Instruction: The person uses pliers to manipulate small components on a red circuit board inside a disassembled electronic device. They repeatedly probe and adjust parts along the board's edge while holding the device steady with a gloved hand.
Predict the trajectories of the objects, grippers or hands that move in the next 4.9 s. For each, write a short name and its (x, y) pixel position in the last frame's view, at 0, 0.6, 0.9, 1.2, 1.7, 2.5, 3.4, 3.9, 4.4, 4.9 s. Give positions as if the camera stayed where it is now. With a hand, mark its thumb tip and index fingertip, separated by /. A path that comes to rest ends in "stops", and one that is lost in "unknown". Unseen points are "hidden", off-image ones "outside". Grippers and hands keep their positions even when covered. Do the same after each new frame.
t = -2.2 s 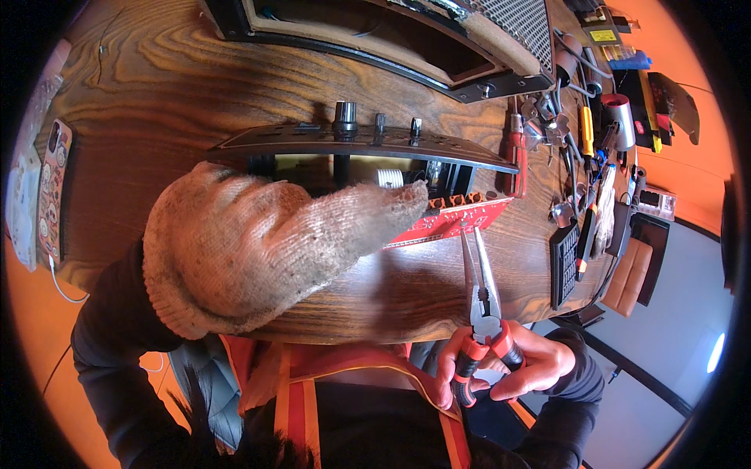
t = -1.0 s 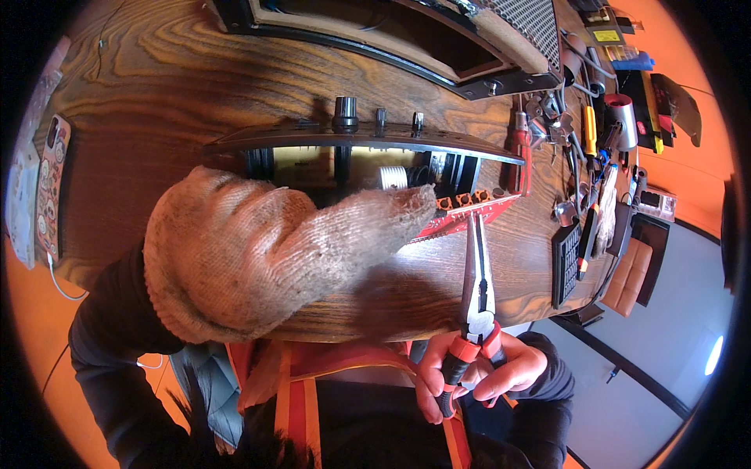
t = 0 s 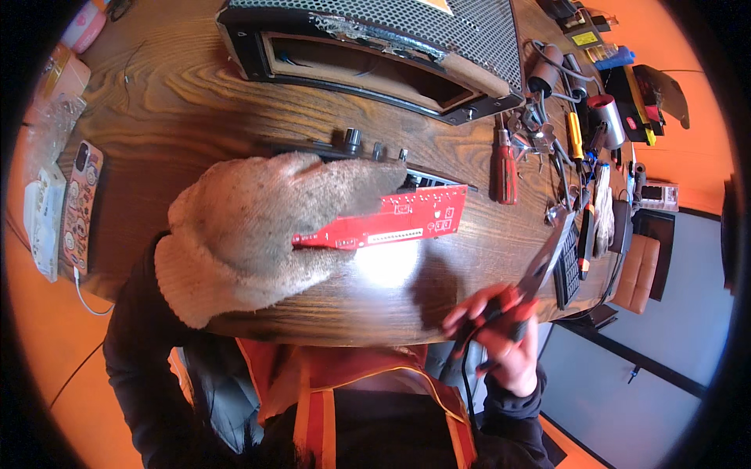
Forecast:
red-handled needle-nose pliers: (524, 293) (508, 208) (508, 203) (575, 256) (520, 214) (514, 200) (513, 233) (499, 291) (487, 273) (473, 279)
black control panel with red circuit board: (373, 218) (352, 192) (378, 192) (385, 199) (392, 207) (387, 207) (393, 227) (383, 198) (392, 198) (350, 160)
left hand: (336, 250)/(360, 174) (310, 221)/(355, 143) (314, 229)/(351, 173) (318, 242)/(352, 173) (337, 258)/(360, 172) (335, 258)/(358, 177) (334, 256)/(371, 181) (330, 241)/(362, 160) (326, 242)/(356, 171) (333, 221)/(359, 181)
right hand: (474, 334)/(480, 308) (438, 232)/(450, 212) (456, 231)/(456, 214) (521, 272)/(532, 235) (550, 230)/(547, 176) (552, 201)/(533, 164) (529, 247)/(523, 229) (483, 363)/(488, 336) (492, 362)/(471, 340) (484, 364)/(442, 340)

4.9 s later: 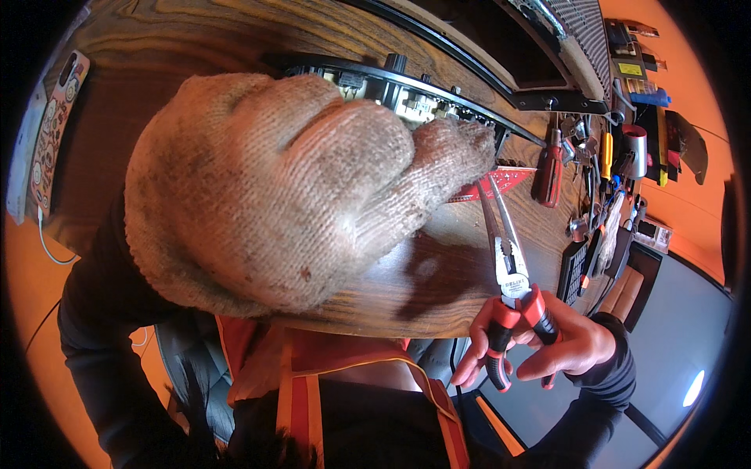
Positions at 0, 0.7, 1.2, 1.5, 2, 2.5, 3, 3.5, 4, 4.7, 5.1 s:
red-handled needle-nose pliers: (514, 281) (503, 279) (521, 286) (515, 273) (515, 235) (522, 283) (507, 283) (521, 282) (532, 250) (562, 219) (563, 208)
black control panel with red circuit board: (417, 110) (414, 114) (407, 122) (402, 115) (423, 177) (402, 111) (401, 120) (392, 126) (427, 207) (431, 193) (428, 184)
left hand: (373, 182)/(425, 138) (361, 207)/(432, 148) (356, 188)/(418, 150) (350, 208)/(389, 142) (362, 240)/(419, 120) (352, 218)/(413, 141) (339, 210)/(403, 155) (333, 209)/(388, 166) (340, 242)/(411, 148) (368, 236)/(430, 124) (372, 223)/(432, 115)
right hand: (512, 376)/(468, 343) (483, 356)/(474, 327) (525, 373)/(493, 351) (505, 355)/(498, 334) (522, 264)/(520, 238) (512, 352)/(494, 316) (503, 355)/(485, 318) (525, 365)/(513, 341) (539, 275)/(544, 247) (579, 229)/(601, 183) (584, 237)/(599, 184)

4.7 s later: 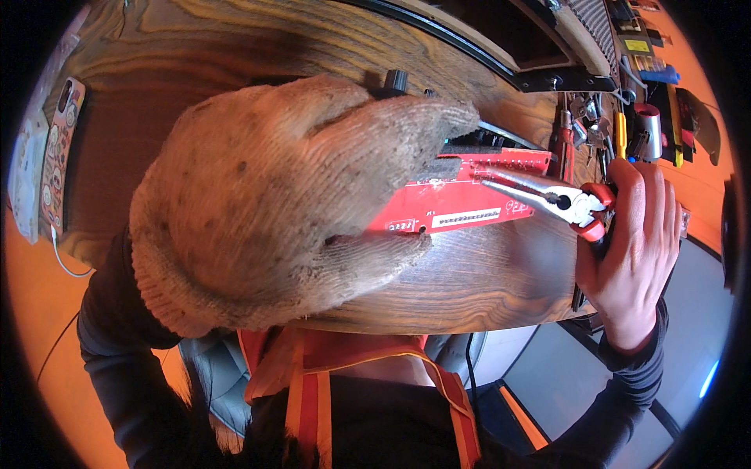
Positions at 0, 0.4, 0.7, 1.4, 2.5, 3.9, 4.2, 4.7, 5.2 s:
red-handled needle-nose pliers: (575, 206) (576, 194) (574, 199) (580, 213) (566, 252) (585, 169) stops
black control panel with red circuit board: (429, 188) (425, 178) (421, 179) (422, 180) (411, 158) hidden hidden hidden hidden
left hand: (368, 235)/(422, 115) (372, 221)/(423, 105) (373, 221)/(424, 106) (370, 221)/(420, 102) (355, 211)/(400, 90) unknown
right hand: (594, 216)/(614, 167) (599, 225)/(613, 168) (597, 234)/(611, 174) (609, 234)/(631, 193) (553, 363)/(515, 313) (611, 205)/(618, 152) (613, 197)/(618, 145) (613, 207)/(620, 142) (624, 198)/(630, 138)

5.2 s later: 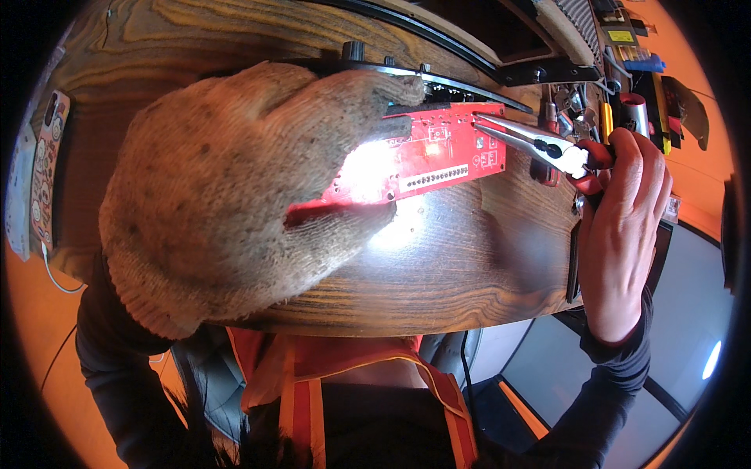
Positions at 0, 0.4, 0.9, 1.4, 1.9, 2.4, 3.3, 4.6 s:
red-handled needle-nose pliers: (569, 158) (561, 160) (515, 257) (560, 219) (579, 161) (585, 169) (562, 158) (503, 185)
black control panel with red circuit board: hidden (381, 145) (379, 139) (379, 138) (385, 149) (398, 151) (383, 149) (361, 146)
right hand: (614, 187)/(617, 126) (613, 175)/(617, 134) (542, 265)/(551, 238) (562, 270)/(563, 227) (615, 196)/(618, 124) (627, 188)/(631, 130) (591, 173)/(602, 126) (508, 226)/(539, 171)

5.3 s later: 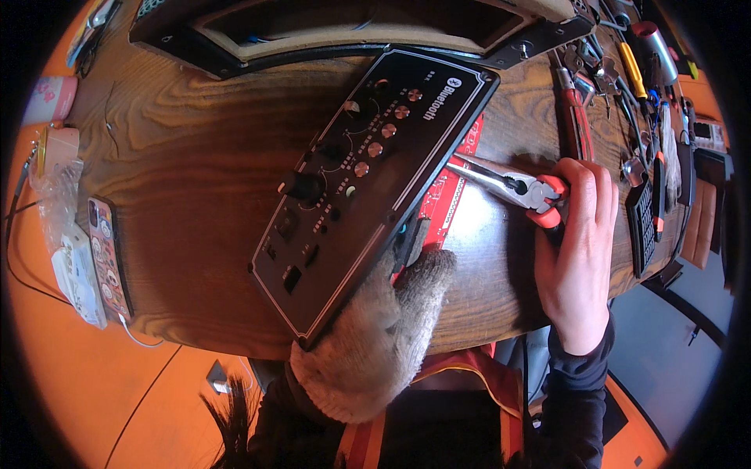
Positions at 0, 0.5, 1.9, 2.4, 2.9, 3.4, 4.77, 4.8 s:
red-handled needle-nose pliers: (534, 195) (537, 187) (534, 290) (540, 305) (537, 299) (542, 270) (559, 228) (553, 226)
left hand: (444, 269)/(408, 218) (433, 272)/(407, 226) (433, 264)/(409, 218) (426, 273)/(400, 217) (432, 273)/(400, 211) (406, 286)/(368, 255) (421, 267)/(388, 218) (424, 268)/(390, 217)
right hand: (552, 218)/(557, 162) (556, 213)/(561, 157) (536, 375)/(499, 320) (562, 402)/(512, 368) (566, 391)/(518, 366) (593, 333)/(533, 338) (558, 239)/(564, 183) (556, 239)/(563, 182)

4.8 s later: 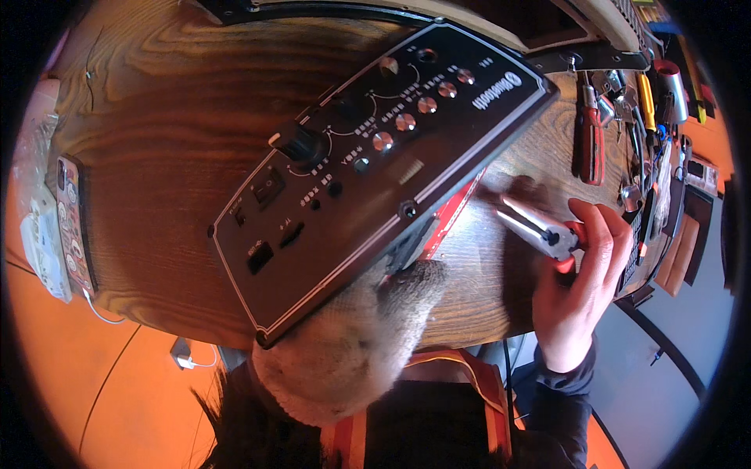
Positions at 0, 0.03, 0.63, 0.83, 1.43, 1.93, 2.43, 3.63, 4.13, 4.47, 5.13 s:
red-handled needle-nose pliers: (559, 240) (553, 237) (543, 238) (536, 236) (535, 216) (550, 208) (535, 203) (545, 216) (540, 217) (539, 224) (541, 216)
left hand: (427, 267)/(396, 208) (430, 269)/(399, 207) (421, 269)/(392, 210) (424, 268)/(391, 210) (425, 269)/(389, 209) (427, 261)/(383, 212) (444, 280)/(407, 212) (398, 279)/(370, 213) (405, 265)/(369, 209) (409, 265)/(370, 214) (444, 270)/(398, 220)
right hand: (554, 250)/(573, 198) (551, 250)/(572, 197) (549, 253)/(569, 207) (533, 251)/(554, 202) (546, 227)/(557, 181) (564, 205)/(578, 165) (536, 219)/(543, 165) (546, 219)/(563, 166) (546, 224)/(558, 173) (554, 233)/(565, 179) (546, 229)/(562, 174)

